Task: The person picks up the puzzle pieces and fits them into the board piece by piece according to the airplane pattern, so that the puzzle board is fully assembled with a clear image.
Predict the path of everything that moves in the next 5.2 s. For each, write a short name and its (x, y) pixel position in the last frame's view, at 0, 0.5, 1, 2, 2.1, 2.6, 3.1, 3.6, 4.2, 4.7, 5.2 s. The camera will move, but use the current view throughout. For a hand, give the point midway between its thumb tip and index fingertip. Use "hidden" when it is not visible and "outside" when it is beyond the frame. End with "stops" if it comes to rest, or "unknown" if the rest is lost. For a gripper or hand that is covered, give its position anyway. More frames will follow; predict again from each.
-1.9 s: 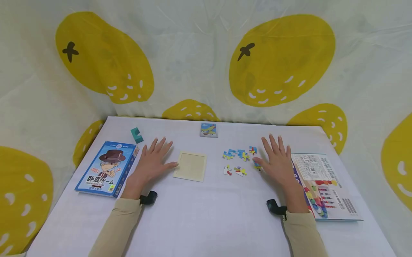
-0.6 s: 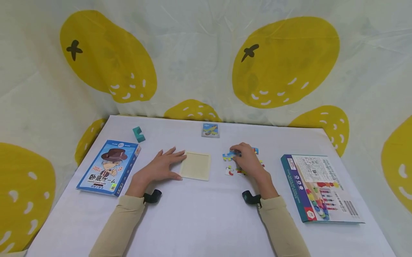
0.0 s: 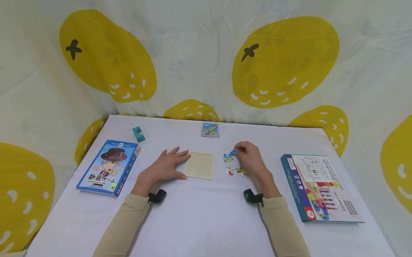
blue corner puzzle piece with cloud: (234, 152) (224, 151) (209, 156) (199, 155) stops
blue sky edge puzzle piece: (242, 154) (242, 154) (242, 154) (242, 154) (242, 154) (242, 154) (242, 154) (243, 154) (242, 155) (241, 153) (229, 153)
right hand: (240, 151) (229, 148) (213, 152) (207, 153) (207, 153) (219, 150) (240, 147) (248, 151) (247, 155) (247, 153) (237, 153)

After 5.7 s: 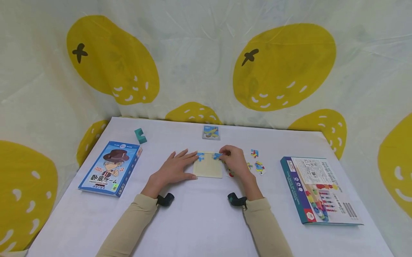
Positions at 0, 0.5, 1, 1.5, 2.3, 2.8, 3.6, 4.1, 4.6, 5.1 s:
blue sky edge puzzle piece: (217, 156) (208, 156) stops
corner puzzle piece with red airplane tail: (254, 153) (254, 153) (254, 153) (254, 153) (254, 153) (254, 153) (255, 152) (257, 152) (251, 152) (234, 154)
right hand: (224, 155) (215, 154) (213, 154) (213, 155) (213, 155) (227, 153) (258, 152) (260, 153) (256, 151) (240, 153)

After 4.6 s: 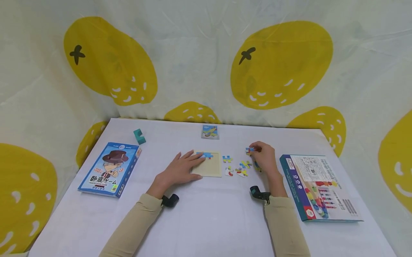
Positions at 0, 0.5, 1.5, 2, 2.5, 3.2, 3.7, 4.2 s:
corner puzzle piece with red airplane tail: (250, 151) (233, 153) (215, 156) stops
right hand: (255, 150) (239, 152) (220, 153) (219, 154) (221, 155) (233, 151) (231, 158) (233, 159)

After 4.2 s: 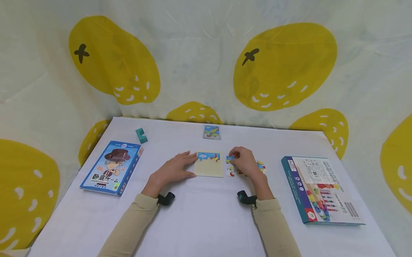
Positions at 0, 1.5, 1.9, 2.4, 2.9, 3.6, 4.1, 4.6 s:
blue and yellow edge puzzle piece: (230, 159) (202, 162) stops
right hand: (234, 159) (208, 162) (208, 162) (208, 163) (208, 164) (237, 159) (252, 166) (251, 166)

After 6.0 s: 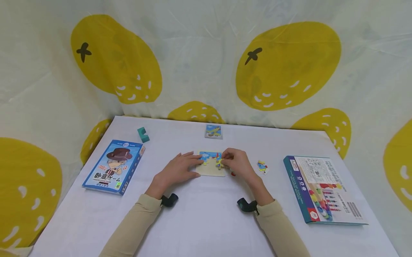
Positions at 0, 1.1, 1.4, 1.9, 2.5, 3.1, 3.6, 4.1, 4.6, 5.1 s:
puzzle piece with yellow airplane body: (220, 163) (209, 162) stops
yellow, blue and white puzzle piece: (261, 163) (261, 163) (261, 163) (261, 163) (261, 162) (262, 161) (259, 159) (242, 154) (226, 157) (218, 161)
right hand: (226, 160) (217, 160) (218, 160) (226, 157) (263, 160) (265, 162) (263, 158) (246, 155) (231, 157) (223, 159)

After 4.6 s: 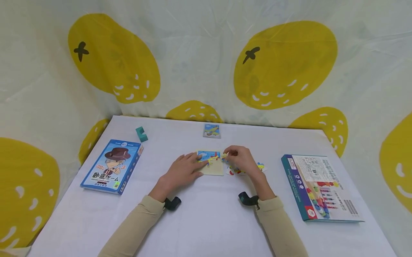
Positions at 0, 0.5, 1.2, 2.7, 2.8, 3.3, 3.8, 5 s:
yellow, blue and white puzzle piece: (225, 156) (216, 160) (215, 161) (216, 161) (217, 161) (217, 161) (217, 161) hidden
white puzzle piece with red airplane nose: (230, 171) hidden hidden hidden hidden (230, 168) (230, 168) (206, 167)
right hand: (229, 156) (221, 158) (219, 161) (222, 158) (225, 157) (234, 169) (233, 170) (211, 166)

